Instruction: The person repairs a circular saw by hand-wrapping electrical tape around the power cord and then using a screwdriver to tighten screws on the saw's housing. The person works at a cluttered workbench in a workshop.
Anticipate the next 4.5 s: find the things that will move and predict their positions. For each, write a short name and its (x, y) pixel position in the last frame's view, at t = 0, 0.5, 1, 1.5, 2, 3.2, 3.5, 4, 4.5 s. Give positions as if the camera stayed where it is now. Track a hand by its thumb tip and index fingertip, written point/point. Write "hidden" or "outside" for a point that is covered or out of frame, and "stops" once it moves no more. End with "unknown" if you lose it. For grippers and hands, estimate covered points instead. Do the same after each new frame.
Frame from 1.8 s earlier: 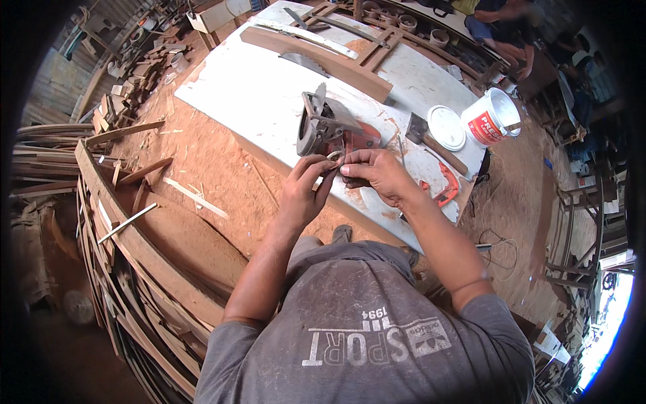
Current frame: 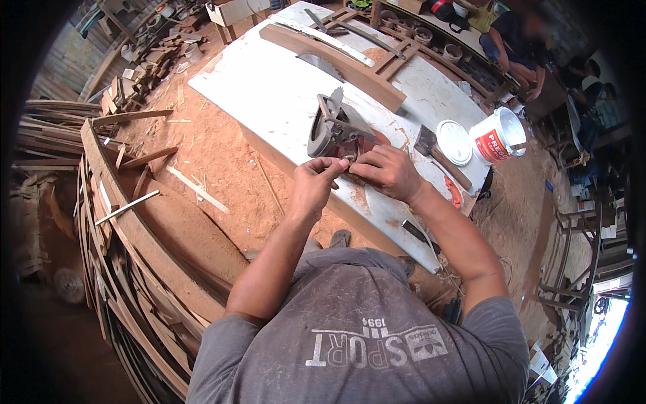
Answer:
left hand: (346, 161)/(344, 165) (346, 170)/(344, 166) (344, 187)/(348, 181) (341, 177)/(340, 166) (342, 155)/(337, 152) (344, 159)/(332, 160) (346, 171)/(336, 172) (344, 168)/(331, 156) (345, 163)/(343, 158)
right hand: (361, 179)/(353, 168) (360, 172)/(357, 161) (356, 177)/(353, 168) (356, 170)/(360, 162) (357, 172)/(360, 165) (362, 175)/(357, 169) (358, 172)/(359, 163) (357, 160)/(356, 151) (356, 165)/(356, 158)

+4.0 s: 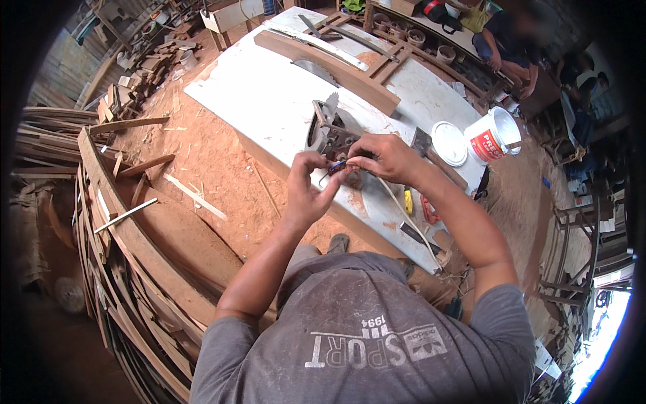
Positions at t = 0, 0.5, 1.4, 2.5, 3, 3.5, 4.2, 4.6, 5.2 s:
white power cord with wire ends: (337, 165) (343, 162) (337, 164) (344, 166) (342, 164) (339, 169) (347, 164) (358, 173) (333, 160)
left hand: (341, 172)/(329, 161) (342, 167)/(340, 163) (334, 185)/(342, 179) (343, 174)/(342, 168) (338, 174)/(338, 170) (339, 178)/(333, 165) (341, 176)/(341, 164) (348, 180)/(350, 173) (319, 168)/(322, 161)
right hand: (354, 164)/(353, 156) (353, 169)/(352, 162) (345, 170)/(346, 173) (358, 174)/(360, 164) (349, 177)/(350, 170) (347, 173)/(344, 166) (361, 172)/(362, 162) (412, 170)/(413, 164) (369, 182)/(371, 172)

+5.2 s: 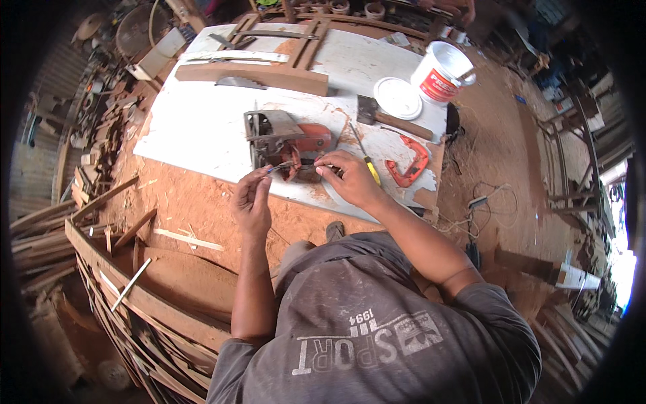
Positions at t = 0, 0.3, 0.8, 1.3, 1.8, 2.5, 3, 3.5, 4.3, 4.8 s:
white power cord with wire ends: (275, 168) (284, 168) (282, 168) (271, 173) (271, 173) (287, 169) (288, 165) (286, 166) (284, 170) (282, 171)
small black trigger switch: hidden (316, 162) (334, 199) (284, 207) (277, 206) hidden hidden hidden hidden hidden
left hand: (265, 181)/(264, 174) (277, 183)/(274, 176) (280, 187)/(275, 177) (295, 208)/(281, 193) (283, 207)/(280, 199) (302, 189)/(299, 175) (299, 180)/(302, 174) (296, 177)/(299, 176) (291, 198)/(295, 195) (290, 190)/(295, 191)
right hand: (320, 174)/(319, 162) (323, 168)/(320, 152) (328, 182)/(328, 187) (298, 192)/(292, 192) (279, 196)/(284, 185) (311, 180)/(311, 190) (316, 178)/(319, 166) (318, 173)/(320, 168) (301, 189)/(304, 199) (389, 165)/(391, 174)

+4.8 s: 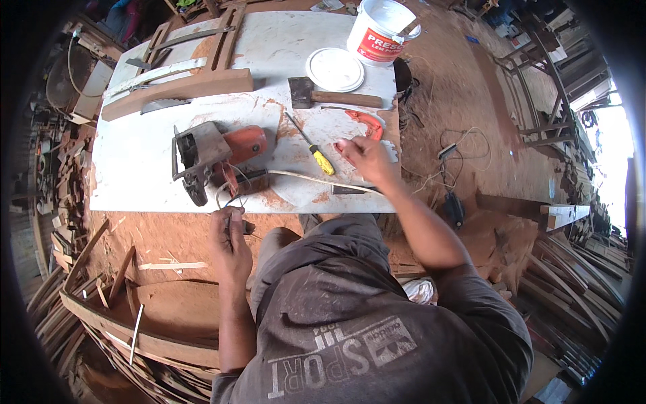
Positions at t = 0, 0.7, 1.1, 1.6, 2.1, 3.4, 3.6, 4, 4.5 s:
white power cord with wire ends: (220, 194) (216, 194) (216, 195) (222, 191) (229, 179) (225, 185) stops
small black trigger switch: hidden (239, 221) (238, 220) (243, 213) (249, 205) (245, 208) stops
left hand: (234, 213)/(241, 211) (224, 209)/(227, 203) (225, 210)/(228, 207) (238, 204)/(234, 197) (230, 191)/(235, 186) (219, 193)/(230, 188) (219, 194)/(231, 188) (224, 195)/(226, 190) (222, 195)/(224, 187)
right hand: (338, 148)/(343, 155) (350, 151)/(350, 147) (314, 164)/(309, 163) (244, 194)/(244, 191) (234, 179)/(233, 179) (223, 182)/(225, 185) (224, 183)/(226, 186) (225, 183)/(227, 183) (227, 191)/(232, 187)

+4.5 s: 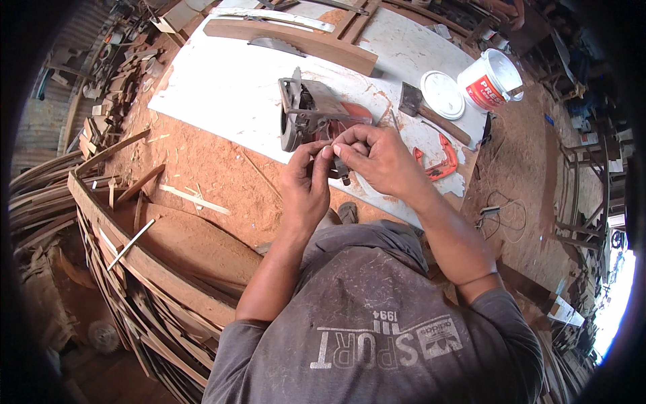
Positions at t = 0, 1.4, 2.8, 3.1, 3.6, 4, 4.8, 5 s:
small black trigger switch: (342, 174) (340, 171) hidden hidden hidden (350, 161) stops
left hand: (327, 151)/(330, 145) (323, 149)/(330, 148) (325, 149)/(331, 146) (324, 146)/(331, 147) (335, 151)/(338, 144) (336, 145)/(341, 142) (337, 153)/(343, 152) (336, 153)/(342, 151)
right hand: (338, 149)/(339, 149) (337, 145)/(338, 146) (336, 159)/(339, 150) (340, 162)/(339, 151) (345, 150)/(347, 142) (389, 119)/(377, 114) (381, 117)/(374, 121) (363, 129)/(368, 133)

